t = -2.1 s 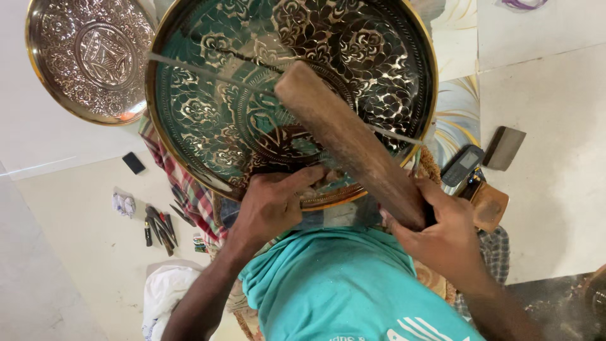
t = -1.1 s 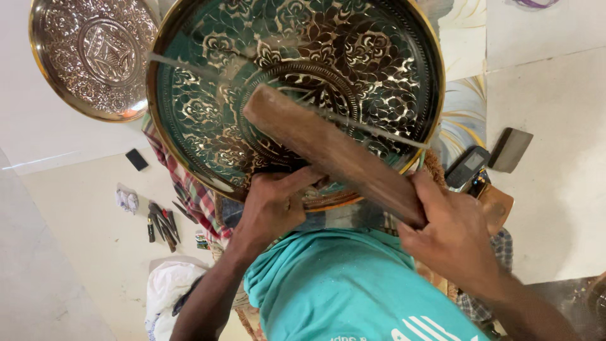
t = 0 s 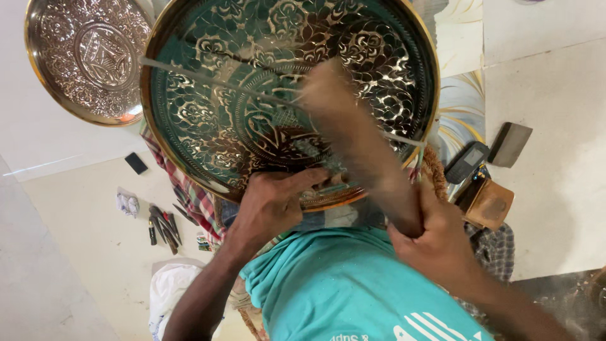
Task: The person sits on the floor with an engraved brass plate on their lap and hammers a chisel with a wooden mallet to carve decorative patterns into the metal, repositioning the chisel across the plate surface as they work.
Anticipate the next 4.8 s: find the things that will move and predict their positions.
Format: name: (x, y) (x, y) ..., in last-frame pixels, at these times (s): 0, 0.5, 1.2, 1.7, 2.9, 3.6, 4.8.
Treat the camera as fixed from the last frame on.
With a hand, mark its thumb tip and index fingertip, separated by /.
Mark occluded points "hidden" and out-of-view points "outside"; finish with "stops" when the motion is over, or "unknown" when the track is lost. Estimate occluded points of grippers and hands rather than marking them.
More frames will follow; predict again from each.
wooden mallet: (365, 150) (340, 171) (415, 156) (307, 142) (270, 173) (246, 169) (263, 166)
small metal chisel: (331, 180) (317, 173) (294, 162) (282, 171) hidden hidden hidden
left hand: (294, 194)/(323, 172) (292, 199)/(321, 173) (288, 168)/(289, 145) (269, 173)/(280, 161) (273, 175)/(278, 177) (271, 182)/(278, 177) (270, 176)/(273, 169)
right hand: (393, 220)/(407, 186) (391, 235)/(402, 190) (373, 228)/(390, 219) (366, 219)/(383, 188) (391, 199)/(374, 166) (382, 214)/(377, 169) (380, 183)/(373, 148)

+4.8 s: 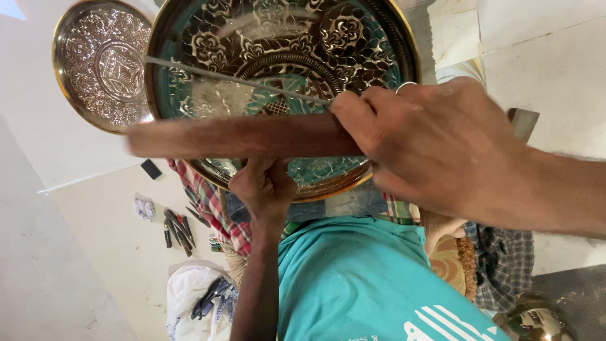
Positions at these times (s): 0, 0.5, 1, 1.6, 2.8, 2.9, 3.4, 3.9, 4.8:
wooden mallet: (260, 135) (247, 121) (228, 106) (238, 114) (261, 111) (277, 124) (282, 130) (360, 71) (368, 122)
small metal chisel: hidden hidden hidden hidden hidden hidden hidden (299, 145) (321, 156)
left hand: (273, 158)/(276, 149) (273, 163)/(283, 152) (275, 157)/(287, 148) (275, 160)/(290, 150) (277, 169)/(295, 152) (276, 167)/(292, 153) (277, 167)/(293, 153) (277, 160)/(292, 141) (282, 167)/(309, 146)
right hand: (382, 149)/(371, 110) (369, 180)/(349, 128) (377, 181)/(376, 139) (375, 182)/(373, 136) (385, 177)/(388, 141) (388, 177)/(390, 140) (392, 180)/(397, 139) (376, 150)/(396, 123) (375, 202)/(394, 187)

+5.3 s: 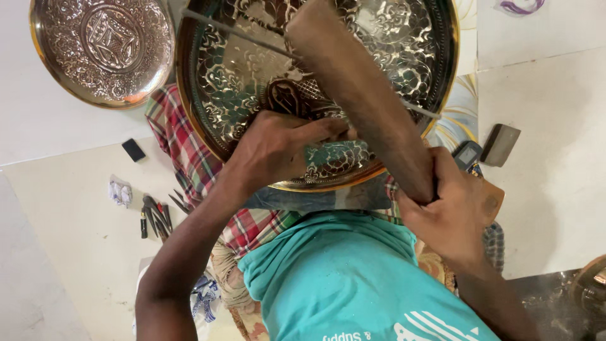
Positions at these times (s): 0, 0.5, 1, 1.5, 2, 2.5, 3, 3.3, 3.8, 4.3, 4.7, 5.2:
wooden mallet: (365, 102) (372, 107) (379, 120) (480, 104) (509, 122) (395, 121) (527, 69) (523, 58) (335, 99) (346, 116) (328, 110) (334, 118)
small metal chisel: (345, 134) (348, 136) (349, 134) (361, 132) (362, 126) (338, 106) (250, 154) (315, 137) (337, 143) (337, 154) stops
left hand: (304, 145)/(344, 120) (304, 147)/(346, 123) (305, 150)/(348, 124) (306, 145)/(354, 117) (309, 138)/(352, 112) (307, 121)/(333, 91) (270, 168)/(254, 145) (324, 152)/(319, 123) (326, 151)/(335, 149) (331, 147)/(339, 144) (324, 151)/(332, 148) (325, 150)/(336, 141)
right hand: (402, 187)/(414, 164) (392, 189)/(406, 168) (389, 193)/(405, 174) (394, 176)/(410, 168) (401, 173)/(452, 146) (385, 193)/(399, 170) (423, 135)/(449, 119) (423, 149)/(450, 130) (430, 159)/(422, 111) (460, 152)/(443, 110) (450, 159)/(448, 116) (449, 157)/(440, 119)

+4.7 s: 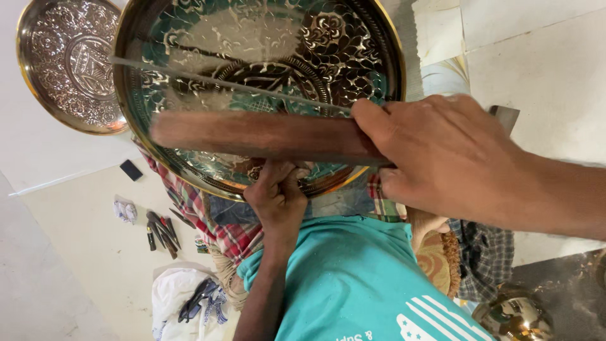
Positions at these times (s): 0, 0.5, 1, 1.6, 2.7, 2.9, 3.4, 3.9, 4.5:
wooden mallet: (275, 136) (284, 142) (250, 122) (275, 125) (205, 192) (133, 235) (412, 167) (404, 151) (437, 177)
small metal chisel: (300, 170) (298, 173) (297, 171) (304, 164) (276, 142) (287, 141) (338, 163) (343, 179) (344, 185)
left hand: (290, 168)/(296, 166) (288, 168)/(296, 160) (289, 167)/(295, 163) (298, 171)/(300, 153) (289, 166)/(287, 148) (298, 162)/(298, 139) (301, 181)/(336, 155) (311, 184)/(346, 175) (324, 191)/(345, 182)
right hand: (401, 172)/(394, 129) (402, 170)/(389, 132) (383, 175)/(369, 128) (379, 169)/(377, 127) (350, 213)/(329, 177) (317, 241)/(286, 197) (378, 200)/(393, 186) (379, 211)/(389, 196) (390, 208)/(399, 207)

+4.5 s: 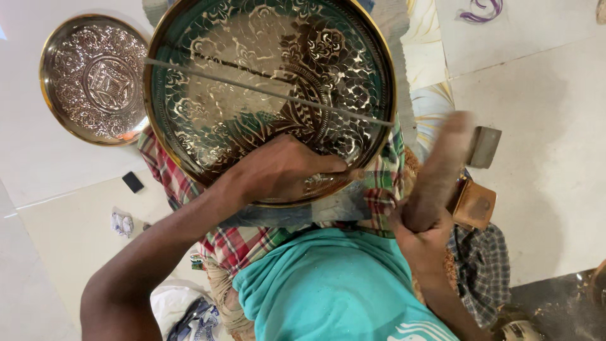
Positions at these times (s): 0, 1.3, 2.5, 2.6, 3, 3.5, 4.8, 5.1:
wooden mallet: (437, 173) (412, 177) (405, 172) (483, 194) (381, 176) (455, 167) (430, 160) (495, 163)
small metal chisel: (348, 175) (345, 176) (356, 175) (357, 173) (343, 174) (357, 170) (350, 164) (356, 162)
left hand: (328, 182)/(349, 172) (314, 177)/(351, 170) (319, 174)/(356, 168) (317, 173)/(356, 165) (308, 176)/(358, 165) (328, 178)/(353, 161) (314, 175)/(346, 157) (317, 173)/(352, 154)
right hand: (392, 207)/(401, 206) (377, 192)/(388, 178) (385, 187)/(404, 173) (392, 180)/(411, 178) (388, 211)/(399, 177) (391, 198)/(401, 198) (423, 187)/(433, 171) (420, 185)/(438, 181)

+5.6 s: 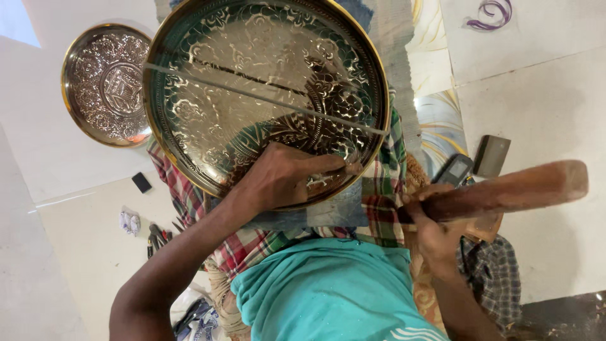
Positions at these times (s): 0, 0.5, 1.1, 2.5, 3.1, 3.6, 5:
wooden mallet: (502, 192) (458, 198) (437, 187) (355, 148) (332, 143) (360, 127) (375, 137)
small metal chisel: (347, 170) (347, 171) (347, 173) (319, 158) (309, 165) (326, 161) (330, 164)
left hand: (306, 177)/(344, 161) (316, 177)/(348, 163) (313, 178)/(343, 165) (288, 175)/(316, 148) (296, 186)/(317, 150) (298, 183)/(320, 154) (297, 182)/(330, 155)
right hand: (420, 197)/(436, 193) (401, 196)/(406, 196) (410, 194)/(416, 191) (382, 211)/(390, 177) (388, 204)/(391, 162) (385, 191)/(395, 167) (387, 192)/(396, 179)

